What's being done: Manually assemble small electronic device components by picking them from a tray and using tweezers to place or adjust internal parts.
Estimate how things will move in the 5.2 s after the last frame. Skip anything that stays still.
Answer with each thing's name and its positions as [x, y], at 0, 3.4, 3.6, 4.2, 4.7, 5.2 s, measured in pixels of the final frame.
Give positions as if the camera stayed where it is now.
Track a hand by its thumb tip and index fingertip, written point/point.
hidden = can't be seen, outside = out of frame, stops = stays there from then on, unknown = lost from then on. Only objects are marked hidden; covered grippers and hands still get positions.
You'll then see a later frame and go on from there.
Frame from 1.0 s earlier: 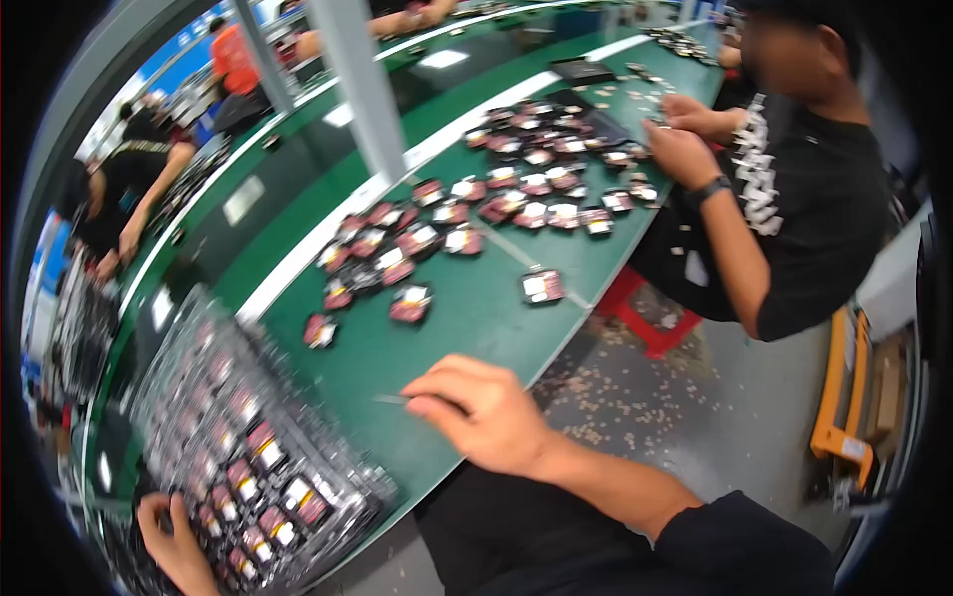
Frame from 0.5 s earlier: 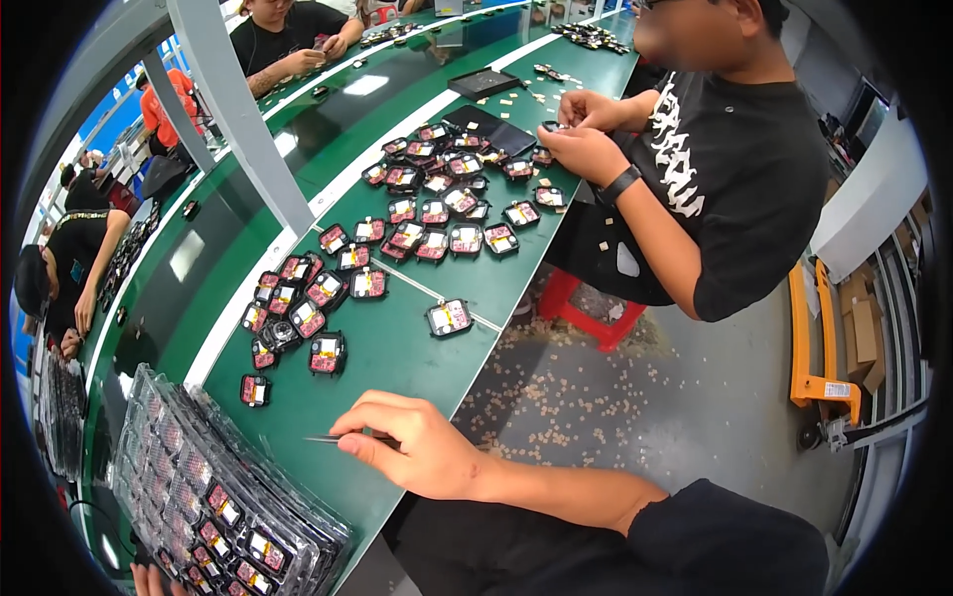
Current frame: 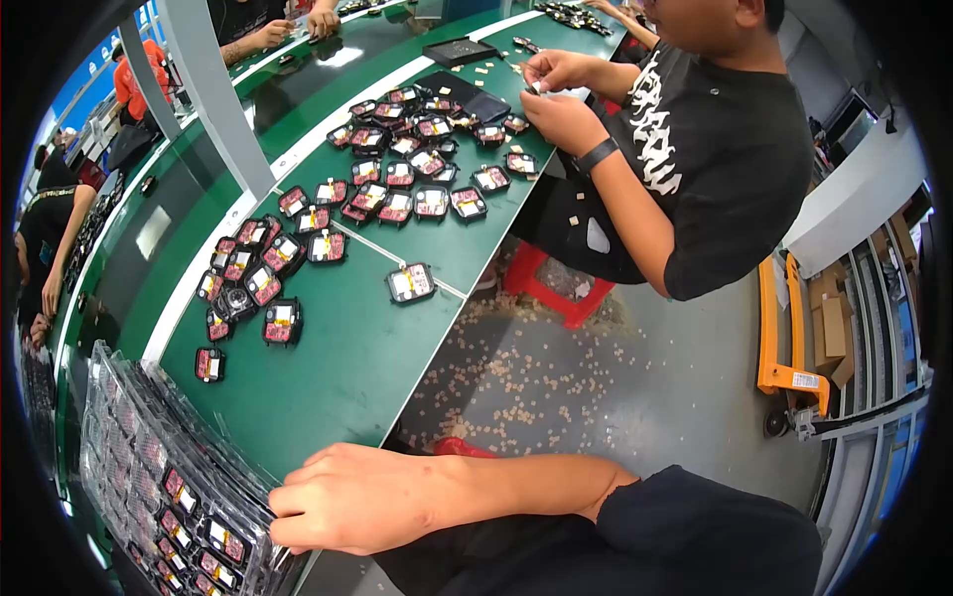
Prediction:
metal tweezers: hidden [344, 427] [366, 476] [427, 545] [408, 547] [389, 534]
black module with red circuit board: [410, 283] [339, 413] [335, 469] [384, 552] [369, 564] [364, 566]
right hand: [301, 536]/[305, 522] [351, 442]/[350, 410] [352, 496]/[340, 459] [413, 586]/[389, 544] [403, 594]/[386, 546] [406, 526]/[380, 525]

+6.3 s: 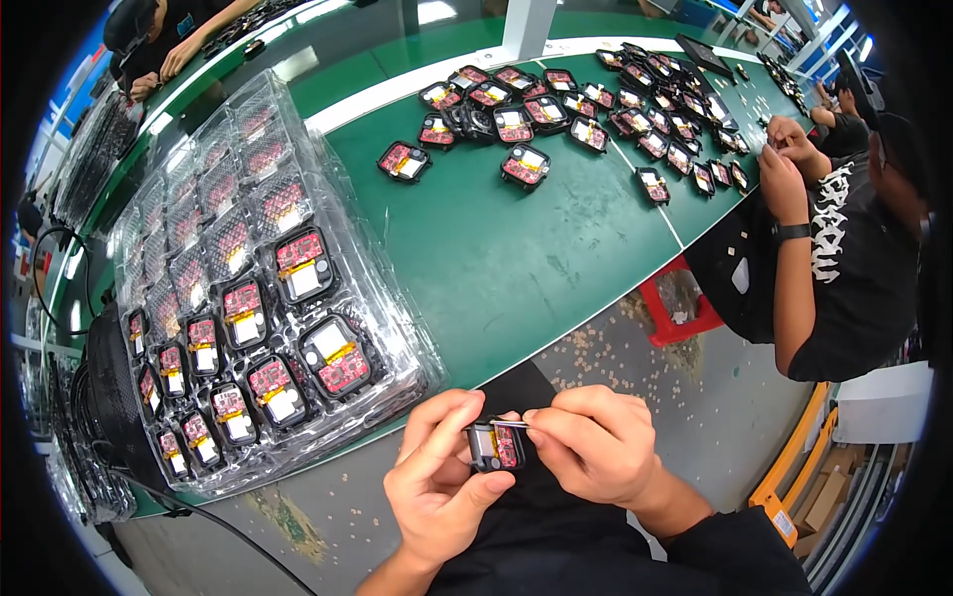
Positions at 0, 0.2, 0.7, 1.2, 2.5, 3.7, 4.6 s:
metal tweezers: [521, 425] [519, 421] [604, 296] [651, 209] [655, 224] [570, 446] [542, 408]
black module with red circuit board: [496, 446] [492, 442] [443, 507] [153, 362] [158, 302] stops
black module with red circuit board: [652, 185] [652, 185] [652, 185] [645, 191] [635, 204] [517, 420] [518, 426]
left hand: [515, 478]/[473, 394] [514, 473]/[471, 391] [463, 553]/[397, 457] [160, 369]/[128, 365] [550, 535]/[569, 504] [496, 445]/[484, 383] [520, 469]/[491, 392]
right hand: [533, 427]/[535, 414] [535, 423]/[536, 410] [553, 394]/[562, 371] [643, 202]/[656, 194] [645, 219]/[652, 210] [535, 447]/[540, 402] [563, 420]/[554, 393]

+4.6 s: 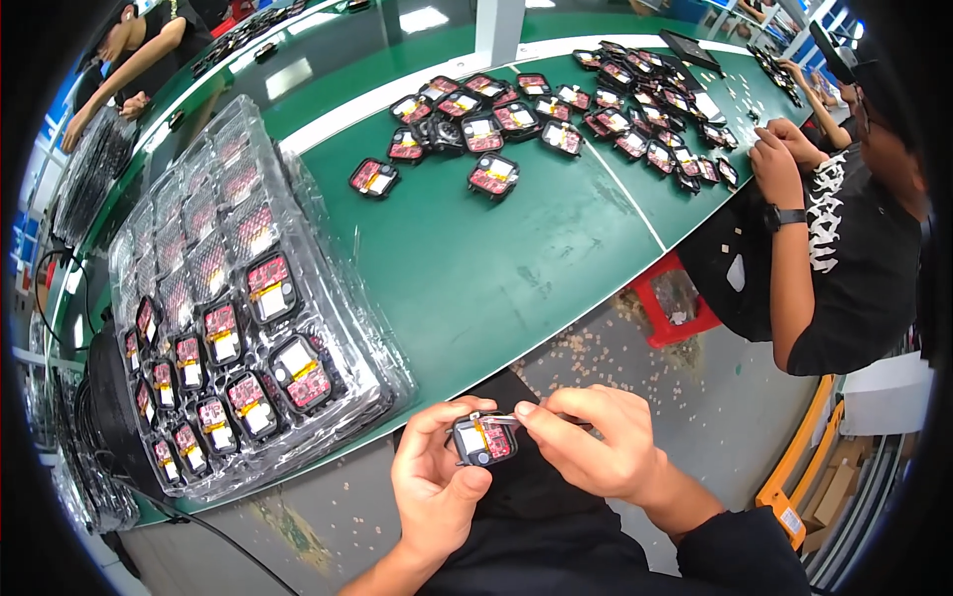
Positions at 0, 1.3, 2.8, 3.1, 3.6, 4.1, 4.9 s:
metal tweezers: [514, 419] [493, 428] hidden [503, 207] [507, 213] [505, 218] [510, 249]
black module with red circuit board: [484, 438] [458, 450] [181, 474] [163, 310] [175, 290] [176, 302] [169, 292]
black module with red circuit board: [493, 176] [493, 176] [502, 178] [496, 203] [501, 219] stops
left hand: [486, 480]/[462, 404] [454, 476]/[456, 412] [258, 486]/[157, 447] [181, 307]/[153, 310] [179, 316]/[169, 309] [192, 322]/[169, 292] [184, 314]/[176, 316]
right hand: [539, 430]/[524, 404] [517, 435]/[503, 418] [495, 219]/[507, 171] [490, 227]/[505, 193] [485, 236]/[505, 201] stops

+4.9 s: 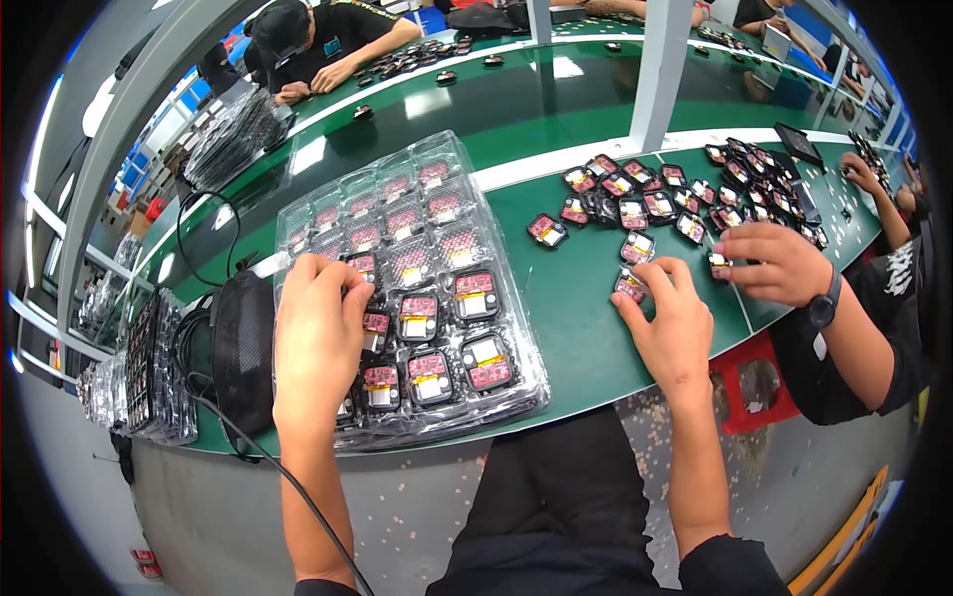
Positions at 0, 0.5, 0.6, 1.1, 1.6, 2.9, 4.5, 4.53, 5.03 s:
metal tweezers: [641, 312] [642, 329] [648, 373] [603, 452] [612, 460] [589, 455] [645, 347] [642, 337] [634, 325]
black module with red circuit board: [631, 288] [623, 313] [623, 348] [575, 432] [585, 442] [563, 464] [449, 404] [433, 382] [408, 260]
left hand: [364, 292]/[355, 290] [357, 292]/[355, 268] [355, 296]/[356, 270] [355, 287]/[359, 262] [359, 295]/[361, 258] [567, 497]/[549, 437] [502, 437]/[429, 377] [475, 405]/[412, 353] [417, 273]/[393, 260]
right hand: [621, 298]/[639, 274] [609, 335]/[631, 301] [607, 373]/[632, 333] [560, 464]/[582, 420] [567, 472]/[591, 427] [595, 464]/[604, 448] [651, 355]/[652, 346] [648, 343]/[649, 335] [642, 326]/[645, 323]

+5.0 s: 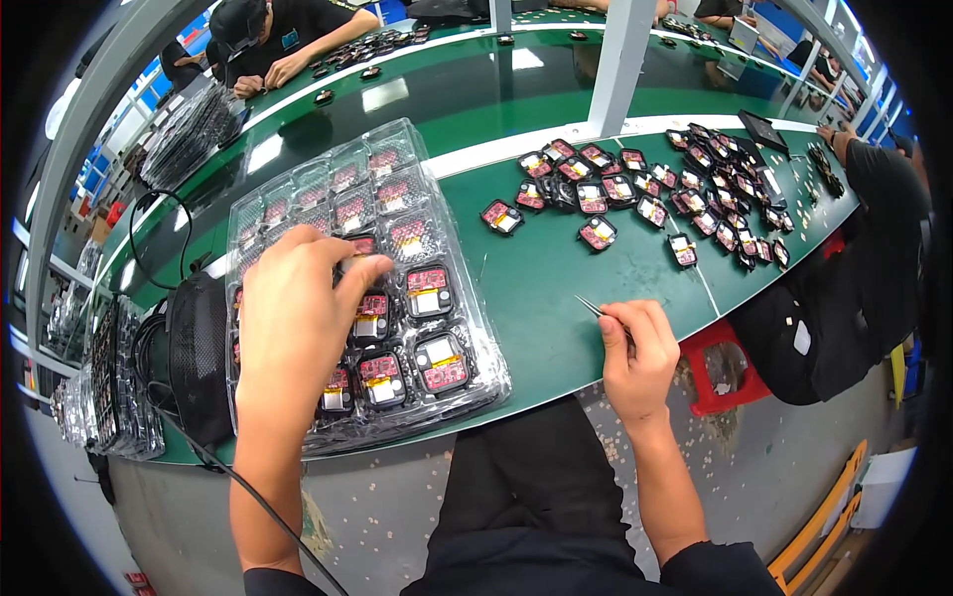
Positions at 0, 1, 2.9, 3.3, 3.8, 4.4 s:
metal tweezers: [597, 311] [588, 288] [559, 446] [560, 449] [555, 450] [548, 463]
black module with red circuit board: [597, 234] [587, 264] [532, 454] [533, 455] [527, 458] [529, 474]
left hand: [367, 265]/[341, 252] [364, 272]/[354, 249] [534, 485]/[524, 424] [536, 486]/[526, 426] [521, 483]/[517, 429] [536, 514]/[520, 446]
right hand: [605, 312]/[608, 309] [575, 297]/[596, 279] [562, 452]/[570, 438] [566, 451]/[573, 439] [562, 452]/[569, 443] [554, 464]/[564, 447]

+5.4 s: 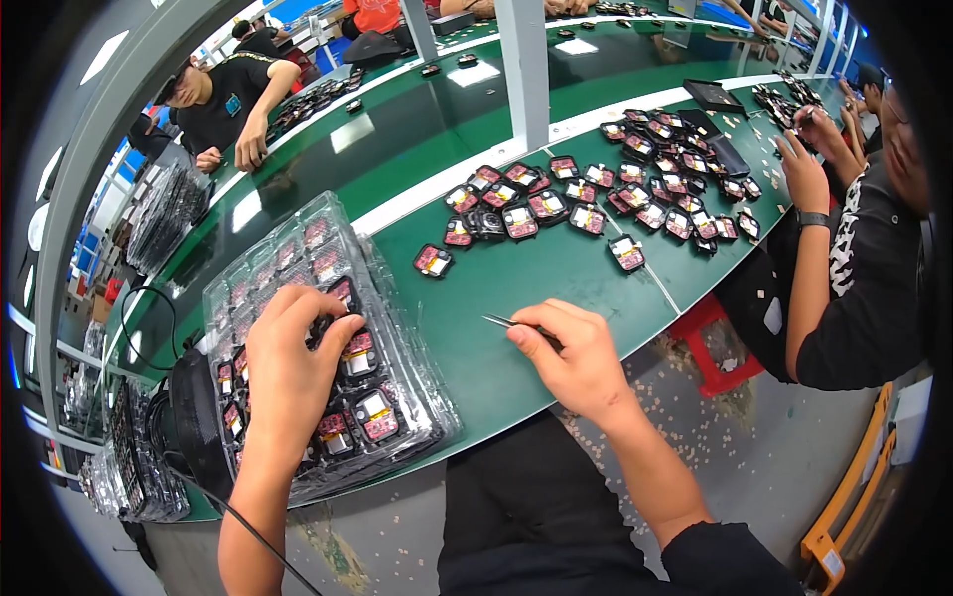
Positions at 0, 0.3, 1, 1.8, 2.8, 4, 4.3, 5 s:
metal tweezers: [515, 326] [508, 326] [625, 288] [551, 466] [547, 462] [568, 397] [518, 332] [521, 334]
black module with red circuit board: [625, 253] [625, 253] [617, 270] [517, 471] [524, 476] [414, 495] [276, 325] [302, 276]
left hand: [349, 325]/[331, 315] [342, 324]/[338, 310] [583, 518]/[589, 510] [522, 505]/[503, 445] [543, 505]/[515, 446] [452, 562]/[379, 472] [288, 346]/[257, 325] [297, 282]/[301, 264]
right hand: [513, 330]/[518, 323] [512, 329]/[516, 323] [615, 290]/[628, 276] [549, 482]/[555, 450] [557, 469]/[551, 454] [563, 403]/[563, 387] [525, 337]/[523, 325] [527, 338]/[527, 328]

